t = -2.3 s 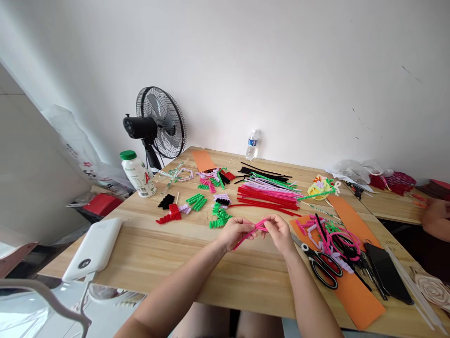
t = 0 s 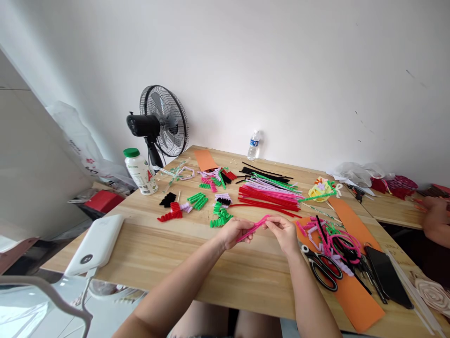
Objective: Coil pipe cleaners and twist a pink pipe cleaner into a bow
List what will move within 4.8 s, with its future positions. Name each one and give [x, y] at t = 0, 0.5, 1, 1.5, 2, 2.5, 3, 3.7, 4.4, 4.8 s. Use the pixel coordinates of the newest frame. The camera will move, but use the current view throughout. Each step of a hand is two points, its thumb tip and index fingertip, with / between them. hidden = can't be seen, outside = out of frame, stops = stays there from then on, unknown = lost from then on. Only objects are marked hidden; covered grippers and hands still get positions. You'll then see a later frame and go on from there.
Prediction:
pink pipe cleaner: [256, 226] [256, 230] [255, 230] [255, 228] [253, 228] [249, 217] [250, 222] [257, 224] [255, 224] [259, 227]
left hand: [256, 224]/[256, 230] [255, 230]/[258, 232] [257, 228]/[259, 232] [257, 229]/[257, 231] [253, 227]/[254, 229] [250, 217]/[251, 220] [249, 225]/[248, 230] [254, 228]/[254, 235] [255, 221]/[256, 227] [257, 226]/[260, 233]
right hand: [267, 222]/[267, 220] [265, 223]/[266, 222] [265, 223]/[266, 221] [266, 222]/[266, 222] [263, 222]/[264, 219] [244, 231]/[244, 229] [257, 231]/[249, 229] [262, 228]/[259, 227] [258, 233]/[256, 224] [260, 228]/[257, 227]

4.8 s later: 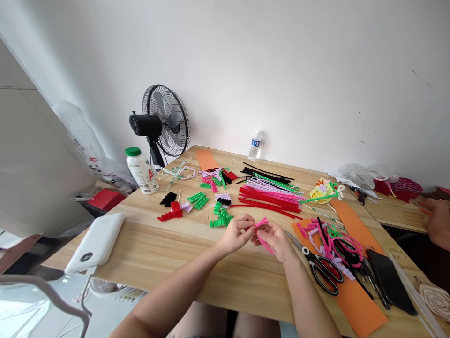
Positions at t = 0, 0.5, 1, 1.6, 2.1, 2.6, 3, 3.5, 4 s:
pink pipe cleaner: [259, 228] [256, 228] [257, 221] [255, 229] [258, 221] [259, 229] [255, 249] [256, 228] [258, 229]
left hand: [257, 227]/[259, 234] [256, 225]/[256, 230] [259, 226]/[254, 228] [257, 226]/[256, 233] [256, 221]/[256, 224] [256, 229]/[255, 234] [252, 247]/[250, 250] [253, 233]/[252, 239] [257, 228]/[252, 234]
right hand: [260, 229]/[257, 228] [257, 226]/[254, 226] [257, 225]/[256, 228] [258, 230]/[253, 232] [257, 225]/[259, 225] [259, 231]/[259, 229] [256, 242]/[252, 247] [257, 232]/[255, 238] [254, 235]/[256, 233]

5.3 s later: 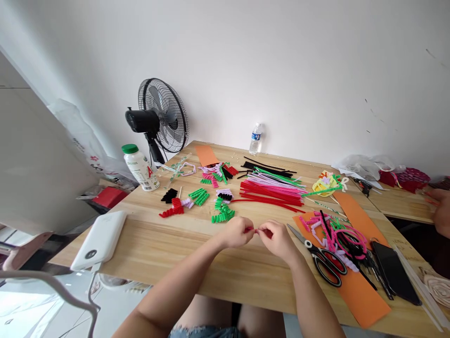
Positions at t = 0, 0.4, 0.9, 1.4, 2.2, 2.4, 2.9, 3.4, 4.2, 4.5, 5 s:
pink pipe cleaner: [256, 230] [260, 222] [260, 248] [259, 220] [259, 225] [258, 215] [258, 218] [259, 221] [260, 226] [260, 220] [258, 220]
left hand: [253, 232]/[249, 238] [258, 221]/[253, 230] [254, 249]/[251, 253] [256, 219]/[253, 230] [259, 228]/[259, 233] [258, 219]/[258, 224] [258, 219]/[258, 223] [260, 222]/[257, 224] [261, 226]/[255, 226] [261, 224]/[258, 216] [261, 221]/[256, 226]
right hand: [260, 230]/[259, 235] [258, 228]/[257, 230] [257, 244]/[257, 246] [260, 228]/[254, 230] [262, 226]/[262, 228] [258, 225]/[260, 218] [253, 227]/[255, 232] [258, 233]/[258, 237] [261, 223]/[257, 228] [264, 217]/[261, 224] [261, 219]/[260, 222]

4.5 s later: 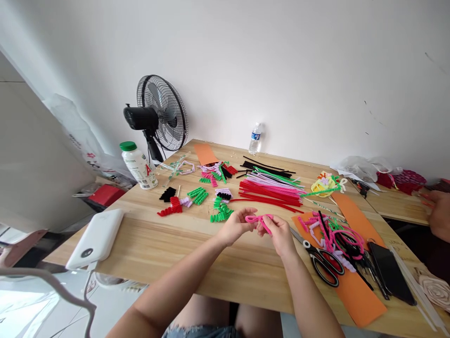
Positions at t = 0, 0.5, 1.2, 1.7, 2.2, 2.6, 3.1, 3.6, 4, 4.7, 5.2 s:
left hand: [260, 224]/[258, 216] [260, 221]/[255, 226] [258, 220]/[257, 220] [258, 221]/[254, 227] [255, 225]/[258, 227] [258, 222]/[255, 227] [259, 221]/[254, 226] [258, 220]/[259, 224] [260, 224]/[262, 228] [256, 229]/[258, 233] [262, 226]/[258, 227]
right hand: [263, 216]/[260, 224] [261, 219]/[259, 222] [262, 222]/[261, 222] [259, 226]/[259, 228] [258, 226]/[261, 229] [257, 227]/[260, 229] [255, 227]/[257, 231] [260, 223]/[260, 224] [264, 219]/[267, 223] [257, 225]/[256, 228] [262, 221]/[260, 226]

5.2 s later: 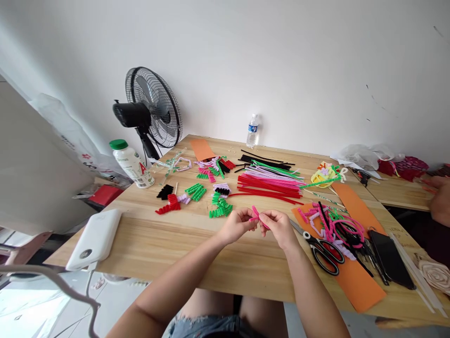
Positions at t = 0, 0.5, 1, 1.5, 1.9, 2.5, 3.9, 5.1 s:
pink pipe cleaner: [257, 217] [254, 224] [254, 216] [262, 216] [252, 216] [261, 220] [261, 225] [256, 215]
right hand: [261, 214]/[259, 220] [258, 219]/[256, 222] [258, 217]/[257, 221] [265, 211]/[264, 216] [259, 216]/[259, 220] [264, 210]/[259, 217] [263, 211]/[266, 221] [262, 216]/[259, 208]

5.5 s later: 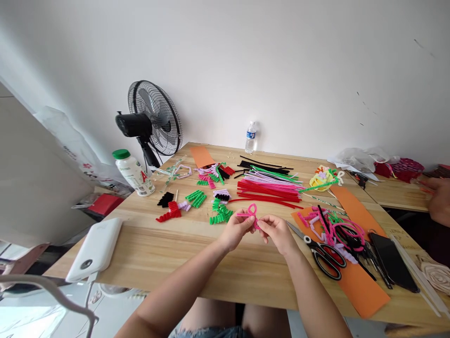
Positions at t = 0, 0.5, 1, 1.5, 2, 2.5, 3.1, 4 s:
pink pipe cleaner: [253, 216] [255, 214] [254, 215] [256, 215] [257, 217] [256, 218] [256, 221] [257, 224]
right hand: [258, 222]/[259, 226] [258, 220]/[258, 227] [261, 220]/[261, 227] [262, 220]/[263, 226] [267, 214]/[267, 216] [267, 213]/[268, 212] stops

